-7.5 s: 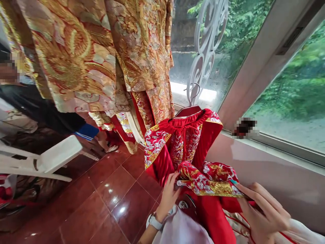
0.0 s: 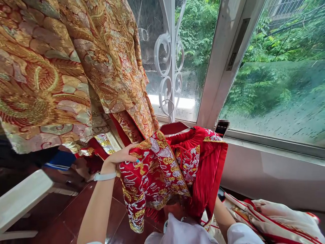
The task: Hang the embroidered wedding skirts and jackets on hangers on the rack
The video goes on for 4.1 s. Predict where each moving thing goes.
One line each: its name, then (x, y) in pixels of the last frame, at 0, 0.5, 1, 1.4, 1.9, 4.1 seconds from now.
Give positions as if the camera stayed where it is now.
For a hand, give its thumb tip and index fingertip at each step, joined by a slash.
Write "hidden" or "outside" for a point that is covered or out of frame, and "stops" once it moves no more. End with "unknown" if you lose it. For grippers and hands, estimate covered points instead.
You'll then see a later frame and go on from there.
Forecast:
red embroidered jacket: (152, 173) (157, 176) (170, 163) (166, 161) (161, 167) (169, 158)
left hand: (140, 159)/(143, 146) (139, 162)/(148, 149) (158, 149)/(158, 139) (146, 150)/(148, 137) (144, 146)/(143, 136) (181, 210)/(182, 209)

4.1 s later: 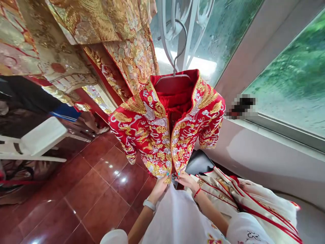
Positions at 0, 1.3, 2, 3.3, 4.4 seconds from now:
red embroidered jacket: (168, 129) (171, 135) (169, 136) (168, 133) (169, 132)
left hand: (170, 175)/(171, 173) (164, 192)/(166, 179) (162, 191)/(164, 178) (163, 190)/(165, 180) (164, 181)/(164, 176)
right hand: (177, 177)/(176, 172) (166, 194)/(168, 186) (164, 197)/(164, 185) (169, 186)/(171, 186) (162, 176)/(167, 181)

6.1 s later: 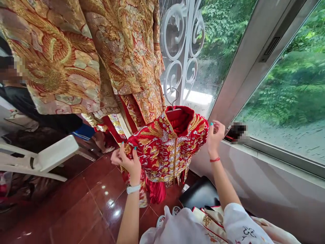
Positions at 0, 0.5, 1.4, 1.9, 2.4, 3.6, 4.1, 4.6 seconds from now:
wooden hanger with black arms: outside outside outside outside hidden (181, 156) (178, 118) (177, 116)
left hand: (134, 152)/(126, 148) (179, 153)/(172, 150) (170, 172)/(180, 168) (173, 170)/(179, 161) (158, 187)/(166, 176) (148, 163)/(152, 157) (145, 125)/(149, 122) (145, 126)/(149, 122)
right hand: (211, 128)/(209, 125) (177, 141)/(180, 149) unknown

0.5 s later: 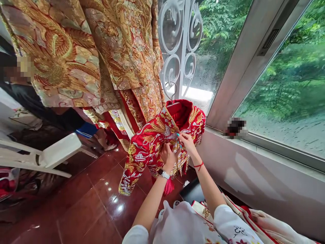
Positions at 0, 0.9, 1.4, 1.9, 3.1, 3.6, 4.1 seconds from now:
wooden hanger with black arms: outside outside outside hidden (179, 148) (176, 111) (175, 110)
left hand: (178, 147)/(171, 144) (170, 166)/(180, 163) (173, 164)/(179, 156) (158, 180)/(165, 170) (148, 155)/(151, 150) (144, 119)/(148, 116) (144, 119)/(148, 116)

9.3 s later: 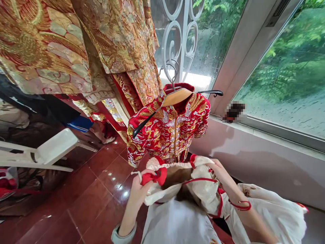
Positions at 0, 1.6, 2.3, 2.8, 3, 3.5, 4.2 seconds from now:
wooden hanger with black arms: (176, 97) (176, 97) (173, 98) (171, 100) (168, 101) (172, 100) (177, 98)
cream skirt with red trim: (188, 182) (185, 171) (171, 145) (168, 139) (170, 141) (182, 143) (179, 148)
left hand: (152, 182)/(154, 176) (147, 169)/(155, 162) (122, 133)/(131, 130) (108, 116)/(118, 114) (125, 110)/(133, 110) (151, 112)/(151, 116) (159, 114)/(157, 119)
right hand: (202, 158)/(201, 162) (193, 148)/(199, 154) (192, 111)/(195, 98) (191, 112)/(197, 103) (189, 113)/(193, 106) (209, 122)/(215, 105) (213, 137)/(213, 136)

